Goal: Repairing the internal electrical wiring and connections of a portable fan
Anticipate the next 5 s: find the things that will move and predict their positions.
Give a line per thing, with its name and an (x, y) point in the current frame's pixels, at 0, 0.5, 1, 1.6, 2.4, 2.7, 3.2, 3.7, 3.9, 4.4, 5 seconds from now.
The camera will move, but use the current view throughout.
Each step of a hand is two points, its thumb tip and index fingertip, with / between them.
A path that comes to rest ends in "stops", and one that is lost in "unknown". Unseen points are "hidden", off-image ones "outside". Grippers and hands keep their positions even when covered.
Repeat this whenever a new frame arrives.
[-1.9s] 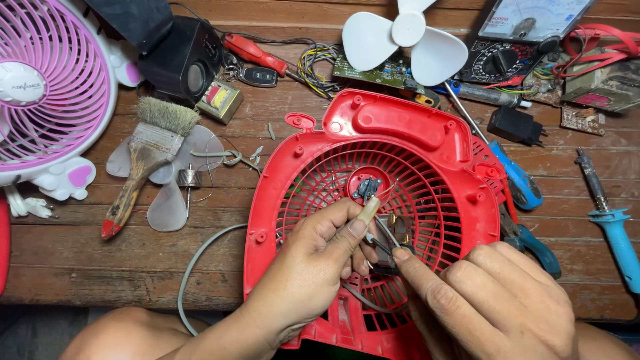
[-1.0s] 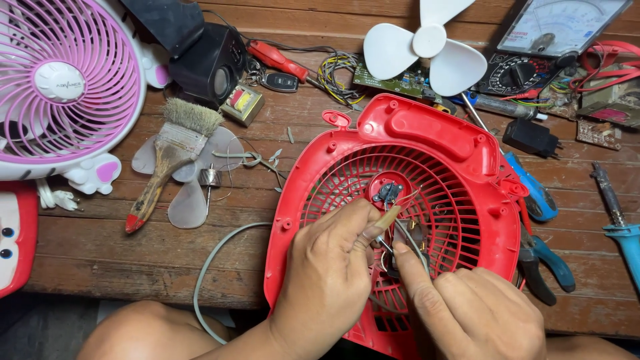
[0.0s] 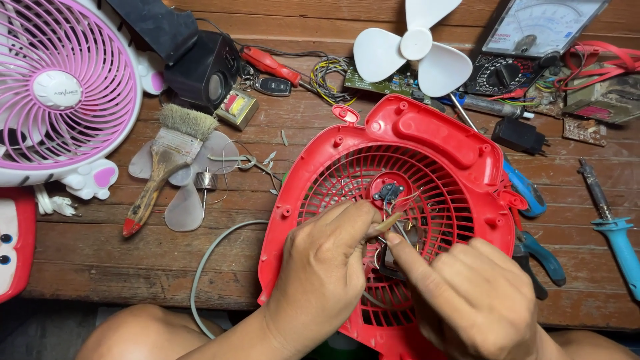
small metal cutting tool: (385, 241) (404, 253) (399, 240) (408, 250) (400, 256) (402, 263) (400, 262) (414, 278) (422, 273) (440, 261) (413, 253)
left hand: (350, 236)/(369, 236) (351, 232)/(365, 239) (372, 207)/(382, 229) (390, 221)/(367, 254) (392, 232)/(371, 263) (397, 241)/(373, 271) (398, 242)/(373, 270) (410, 250)/(376, 283) (401, 250)/(371, 286) (366, 211)/(386, 249) (382, 221)/(391, 253)
right hand: (417, 295)/(397, 239) (419, 268)/(415, 251) (418, 265)/(412, 237) (420, 267)/(409, 244) (414, 273)/(399, 238) (412, 278)/(399, 255) (414, 292)/(397, 247) (433, 298)/(404, 254) (444, 319)/(403, 258) (451, 275)/(437, 248) (432, 280)/(417, 243)

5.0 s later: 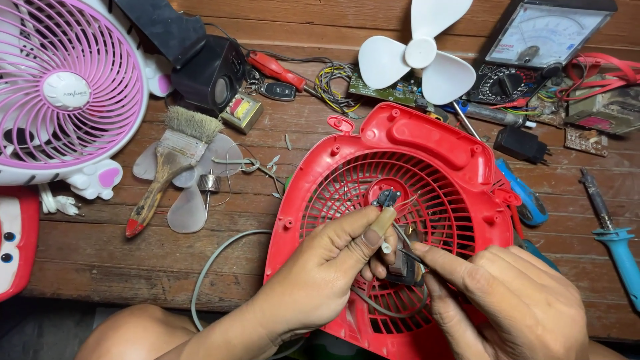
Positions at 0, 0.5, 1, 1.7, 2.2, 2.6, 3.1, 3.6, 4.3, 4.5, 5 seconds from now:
small metal cutting tool: (415, 258) (407, 260) (406, 256) (411, 254) (409, 257) (407, 256) (405, 255) (405, 256) (396, 263) (406, 260) (418, 266)
grey power cable: (211, 259) (214, 258) (219, 254) (220, 254) (221, 254) (221, 253) (222, 252) (222, 251) (209, 253) (217, 252) (219, 247)
short grey insulation sleeve: (386, 247) (385, 243) (388, 244) (377, 232) (380, 238) (382, 238) (386, 242) (390, 247) hidden hidden hidden
left hand: (385, 226)/(393, 258) (384, 222)/(392, 253) (384, 227)/(393, 249) (374, 215)/(384, 237) (376, 217)/(387, 239) (383, 220)/(383, 244) (386, 227)/(389, 244) (379, 231)/(371, 252) (357, 261)/(367, 258) (360, 255)/(372, 258) (387, 245)/(386, 262)
right hand: (434, 285)/(419, 248) (450, 307)/(432, 262) (448, 309)/(425, 263) (446, 318)/(434, 272) (436, 314)/(430, 273) (431, 305)/(423, 269) (425, 292)/(420, 269) (425, 284)/(413, 250) (413, 278)/(396, 259) (424, 274)/(399, 257) (435, 274)/(409, 262)

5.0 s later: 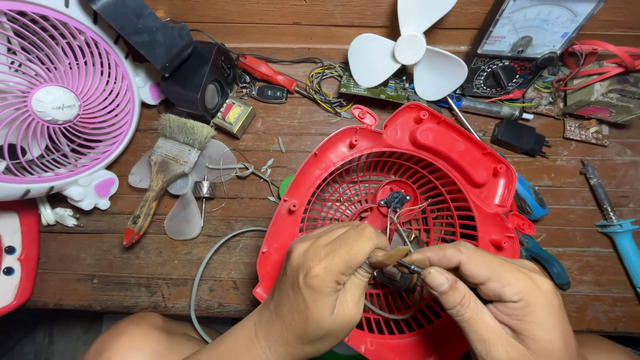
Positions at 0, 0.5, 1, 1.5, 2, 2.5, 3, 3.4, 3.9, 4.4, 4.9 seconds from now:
small metal cutting tool: (412, 268) (390, 265) (400, 268) (396, 258) (409, 259) (410, 267) (413, 258) (408, 252) (399, 250) stops
short grey insulation sleeve: hidden hidden hidden (381, 249) (392, 250) (378, 253) (368, 235) (369, 237) (369, 237) (374, 238) (380, 241)
left hand: (377, 249)/(378, 266) (382, 247)/(355, 273) (363, 263)/(365, 269) (359, 241)/(353, 253) (390, 240)/(387, 251) (374, 235)/(365, 261) (363, 218)/(374, 241) (367, 217)/(378, 241) (368, 218)/(376, 241) (374, 217)/(377, 240) (378, 225)/(380, 241)
right hand: (429, 276)/(403, 264) (422, 300)/(400, 263) (415, 279)/(393, 256) (442, 289)/(411, 257) (426, 279)/(412, 253) (454, 290)/(424, 273) (429, 275)/(428, 254) (425, 274)/(423, 248) (422, 272)/(417, 248) (437, 289)/(420, 255) (426, 281)/(415, 254)

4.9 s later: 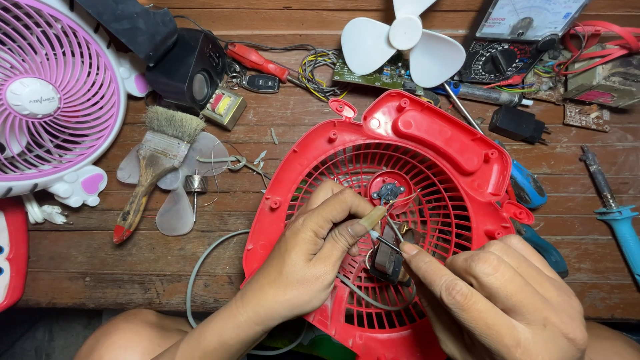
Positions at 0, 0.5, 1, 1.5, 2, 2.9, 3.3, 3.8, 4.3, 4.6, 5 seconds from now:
small metal cutting tool: (391, 245) (402, 254) (417, 301) (414, 279) (410, 255) (387, 263) (407, 254) (404, 258) stops
grey power cable: (202, 257) (199, 258) (203, 248) (214, 264) (207, 273) (202, 280) stops
short grey insulation sleeve: (374, 234) hidden hidden hidden (392, 246) (388, 245) (386, 244) (382, 251) stops
left hand: (371, 218)/(374, 234) (375, 230)/(381, 240) (401, 277)/(360, 290) (356, 281)/(364, 281) (373, 236)/(376, 245) (382, 239)/(382, 265) (360, 217)/(366, 257) (374, 225)/(372, 256) (377, 227)/(357, 261) (374, 226)/(366, 263) (373, 229)/(362, 266)
right hand: (421, 275)/(409, 248) (421, 265)/(416, 246) (431, 306)/(390, 307) (425, 301)/(401, 280) (431, 281)/(417, 246) (421, 280)/(395, 256) (424, 271)/(409, 240) (421, 278)/(403, 252) (421, 280)/(404, 259) (420, 276)/(406, 256) (416, 274)/(402, 256)

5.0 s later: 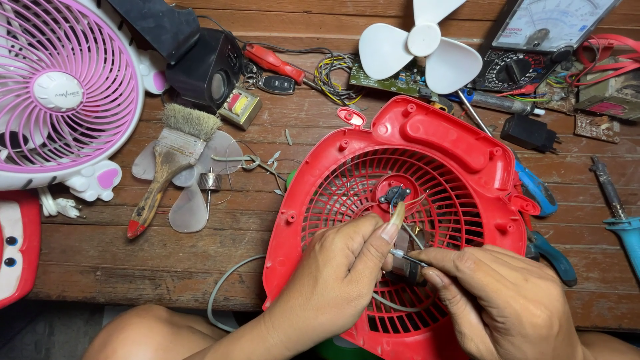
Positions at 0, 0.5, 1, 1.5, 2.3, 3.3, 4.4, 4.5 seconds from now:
small metal cutting tool: (415, 261) (417, 260) (465, 248) (433, 270) (497, 246) hidden hidden hidden
grey power cable: (221, 278) (225, 277) (223, 276) (226, 281) (224, 282) (225, 285) (235, 279) (234, 279)
short grey insulation sleeve: (397, 253) (399, 254) (402, 254) (402, 263) (386, 245) (375, 232) (374, 223) (375, 223)
left hand: (390, 231)/(376, 267) (402, 239)/(388, 262) (399, 233)/(398, 258) (404, 241)/(411, 260) (384, 225)/(388, 246) (371, 216)/(380, 225) (366, 214)/(370, 216) (366, 214)/(371, 215)
right hand: (431, 276)/(417, 258) (466, 292)/(432, 251) (475, 262)/(472, 246) (400, 274)/(409, 254) (458, 256)/(469, 213) (533, 218)/(529, 197) (539, 215)/(559, 204) (533, 220)/(547, 198)

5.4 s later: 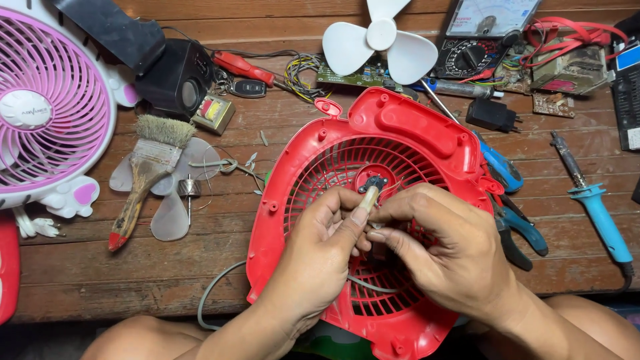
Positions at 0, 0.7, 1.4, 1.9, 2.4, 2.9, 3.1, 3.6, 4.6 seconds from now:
short grey insulation sleeve: (374, 224) (434, 187) (426, 193) (427, 192) (424, 191) (424, 193) (421, 195) (419, 195) (416, 195)
left hand: (370, 205)/(374, 217) (389, 222)/(395, 183) (386, 209)/(398, 195) (398, 215)/(419, 193) (389, 210)/(403, 204) (381, 212)/(411, 198) (385, 212)/(414, 199) (390, 209)/(412, 201) (380, 210)/(404, 199)
right hand: (376, 232)/(376, 220) (436, 194)/(438, 184) (435, 196)/(434, 188) (436, 190)/(435, 189) (438, 189)/(428, 184) (438, 189)/(426, 185) (439, 191)/(424, 189) (433, 192)/(427, 174) (431, 194)/(425, 176)

